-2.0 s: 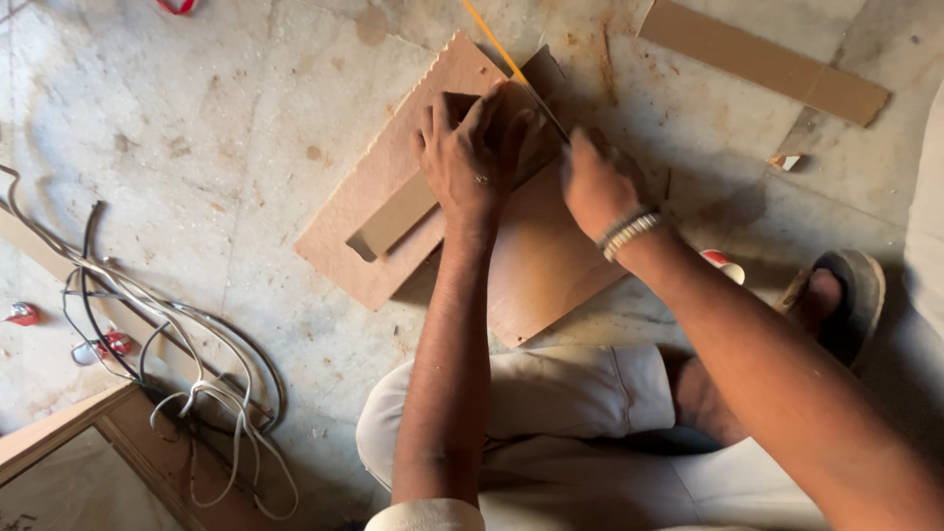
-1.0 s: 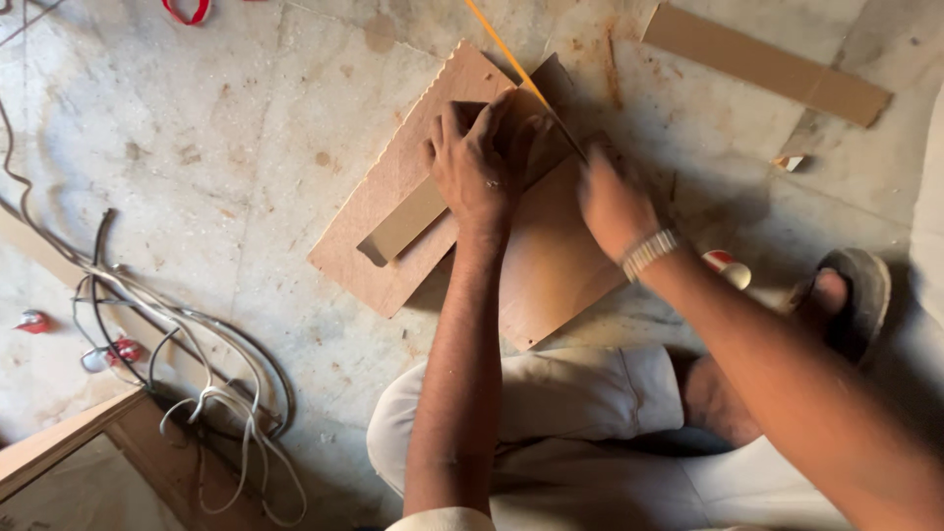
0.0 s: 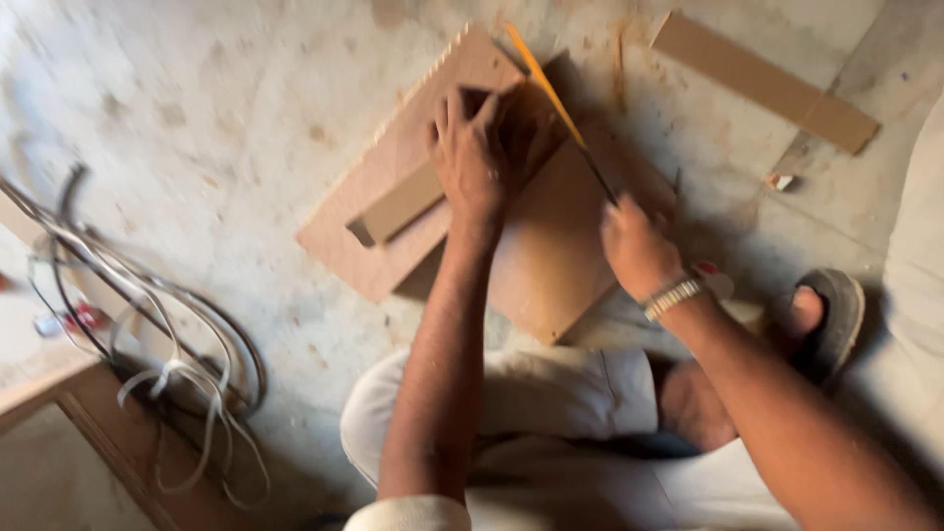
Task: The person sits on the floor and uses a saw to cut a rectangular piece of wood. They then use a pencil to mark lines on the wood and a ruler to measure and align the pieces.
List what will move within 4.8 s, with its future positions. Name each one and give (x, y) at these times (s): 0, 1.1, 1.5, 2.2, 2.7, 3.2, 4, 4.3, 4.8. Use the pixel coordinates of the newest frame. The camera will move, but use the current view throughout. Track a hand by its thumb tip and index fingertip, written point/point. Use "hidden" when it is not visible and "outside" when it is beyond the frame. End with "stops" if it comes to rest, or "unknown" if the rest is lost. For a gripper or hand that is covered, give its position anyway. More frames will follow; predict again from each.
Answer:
yellow and black hacksaw blade: (569, 125) (560, 107) (581, 130) (536, 62) (534, 45) (533, 39) (560, 91) (585, 141) (628, 139)
left hand: (544, 128)/(512, 91) (537, 115)/(511, 79) (546, 120)/(513, 85) (550, 131)/(520, 89) (551, 121)/(521, 76) (547, 121)/(517, 71) (549, 121)/(523, 75) stops
right hand: (603, 221)/(616, 198) (595, 199)/(605, 175) (610, 220)/(620, 201) (583, 147)/(587, 112) (584, 131)/(589, 101) (589, 139)/(589, 106) (601, 180)/(607, 160) (616, 215)/(625, 194) (648, 221)/(647, 225)

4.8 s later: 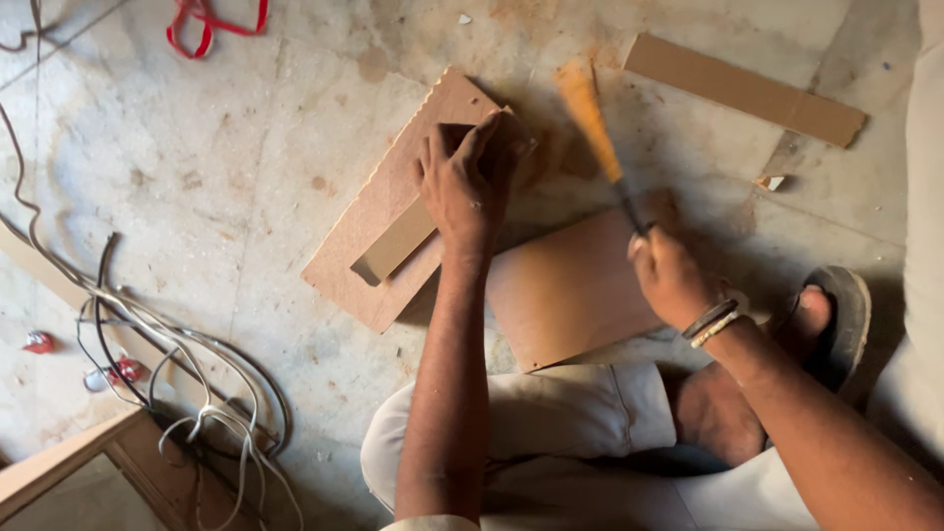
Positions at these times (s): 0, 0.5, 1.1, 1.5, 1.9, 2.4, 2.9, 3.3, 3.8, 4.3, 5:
yellow and black hacksaw blade: (609, 159) (744, 63) (746, 84) (829, 95) (910, 106) stops
shorter tan laminate strip: (413, 229) (421, 243) (631, 337) (575, 325) (551, 304) (535, 287) (543, 275) (552, 279) (552, 282) (557, 264) (581, 266)
longer tan laminate strip: (745, 90) (745, 90) (741, 108) (762, 141) (714, 232) (682, 165) (660, 135) (659, 137) (657, 134) (656, 114) (661, 116)
left hand: (521, 149)/(495, 114) (528, 168)/(515, 150) (652, 310)/(658, 303) (566, 222)/(576, 220) (533, 240)/(500, 227) (523, 238)/(501, 243) (527, 240)/(513, 235) (530, 236)/(519, 245) (533, 240)/(519, 246) (542, 226)/(523, 230) (574, 250)/(569, 253)
right hand: (635, 236)/(637, 240) (734, 154)/(776, 112) (703, 116)/(717, 88) (753, 150)/(735, 130) (637, 256)/(631, 210) (613, 197)/(598, 147) (584, 180)/(578, 147) (588, 179)/(579, 149) (588, 180)/(578, 150) (590, 161)/(578, 132) (599, 170)/(584, 138)

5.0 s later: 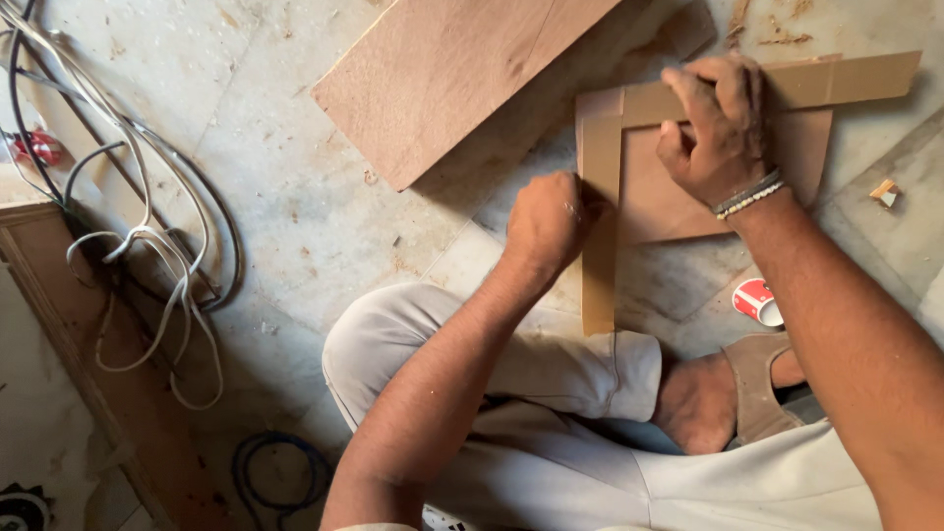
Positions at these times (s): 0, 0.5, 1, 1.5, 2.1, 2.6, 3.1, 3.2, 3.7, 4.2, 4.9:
shorter tan laminate strip: (600, 224) (584, 215) (599, 208) (599, 226) (590, 208) stops
longer tan laminate strip: (770, 89) (758, 131) (779, 118) (782, 98) (767, 103) (770, 102) (768, 99) (769, 100) (769, 103) stops
left hand: (602, 205)/(592, 205) (587, 201)/(562, 201) (606, 277)/(564, 217) (622, 205)/(580, 149) (611, 187)/(573, 137) (611, 180)/(574, 138) stops
right hand: (667, 125)/(672, 80) (657, 143)/(667, 96) (671, 125)/(688, 86) (672, 113)/(683, 75) (650, 117)/(670, 73) (655, 118)/(671, 74) (656, 115)/(671, 73) (656, 117)/(671, 75) stops

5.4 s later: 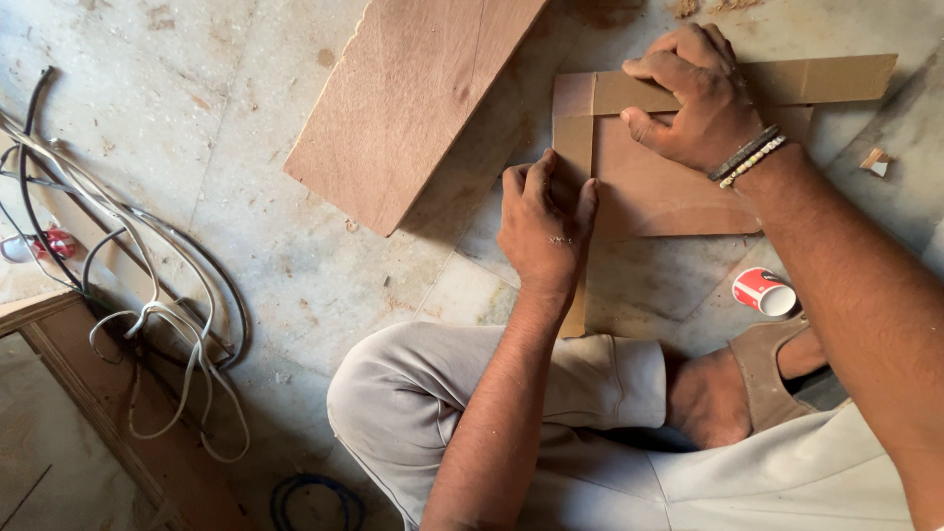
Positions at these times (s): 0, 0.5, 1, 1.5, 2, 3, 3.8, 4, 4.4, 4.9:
shorter tan laminate strip: (575, 224) (574, 225) (574, 225) (574, 230) (575, 231) (575, 209) (572, 204) stops
left hand: (595, 186)/(550, 152) (594, 185)/(548, 153) (595, 186)/(550, 152) (596, 189)/(552, 159) (597, 187)/(554, 160) (598, 160)/(553, 134) (566, 147)/(557, 136) (567, 147)/(556, 136) (568, 145)/(557, 114) (565, 144)/(562, 133)
right hand: (634, 118)/(636, 77) (632, 119)/(635, 78) (632, 119)/(635, 77) (624, 121)/(635, 84) (618, 122)/(630, 84) (622, 127)/(628, 91) (619, 136)/(628, 97) stops

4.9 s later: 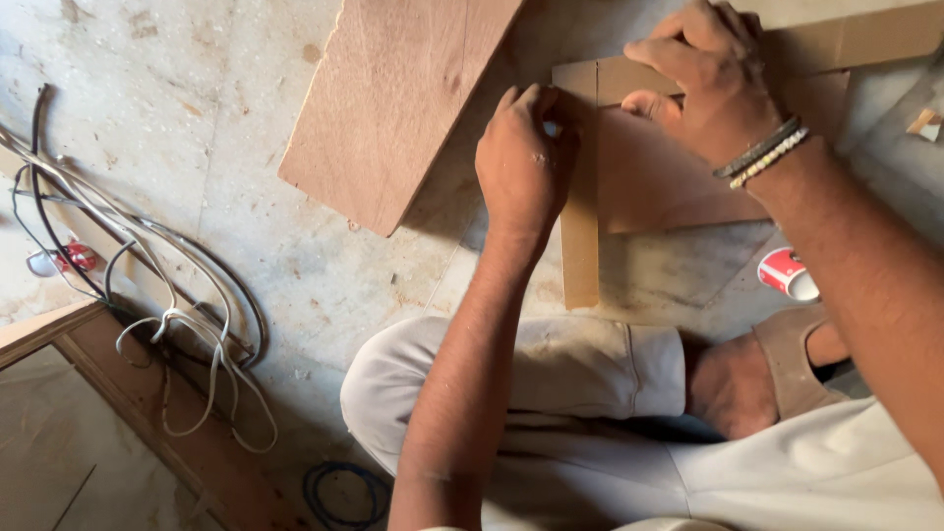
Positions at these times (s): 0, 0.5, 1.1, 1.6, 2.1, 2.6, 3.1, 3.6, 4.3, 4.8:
shorter tan laminate strip: (580, 189) (593, 202) (588, 203) (585, 200) (583, 212) (589, 213) (585, 198) (595, 190) (595, 193) (586, 203)
longer tan laminate strip: (773, 53) (787, 59) (790, 71) (783, 65) (740, 69) (719, 75) (896, 48) outside outside (782, 90)
left hand: (568, 126)/(564, 115) (580, 131)/(577, 61) (581, 135)/(576, 71) (578, 128)/(558, 70) (580, 116)/(549, 43) (588, 116)/(552, 40) (576, 119)/(548, 42) (594, 126)/(566, 57) (592, 128)/(570, 64) (580, 116)/(563, 63)
right hand: (633, 113)/(639, 66) (641, 116)/(648, 72) (646, 122)/(645, 74) (641, 113)/(656, 53) (626, 104)/(612, 67) (628, 106)/(611, 70) outside outside outside (645, 101)/(637, 41)

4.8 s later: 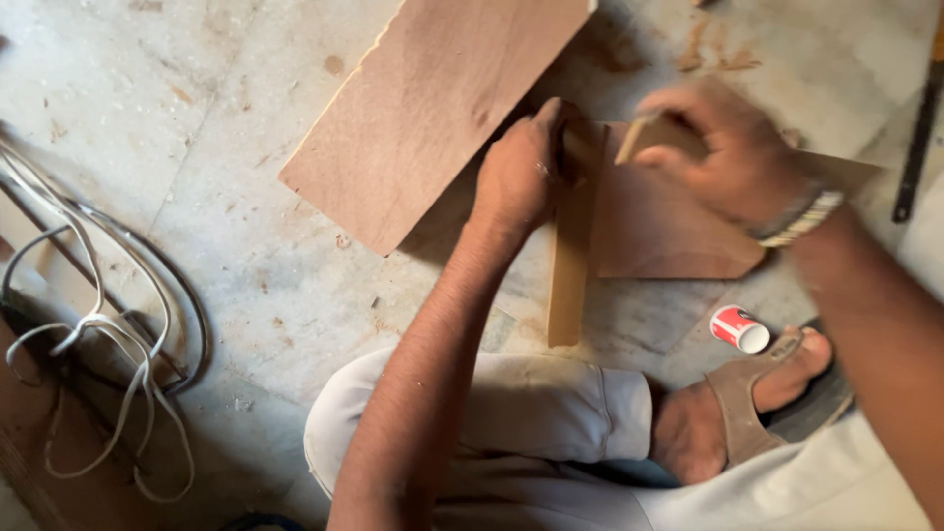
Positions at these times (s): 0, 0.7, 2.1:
longer tan laminate strip: (755, 165) (708, 134) (701, 130)
left hand: (576, 159)/(570, 111) (571, 140)/(570, 89) (576, 142)/(575, 94)
right hand: (644, 156)/(649, 106) (610, 155)/(596, 111) (621, 155)/(600, 127)

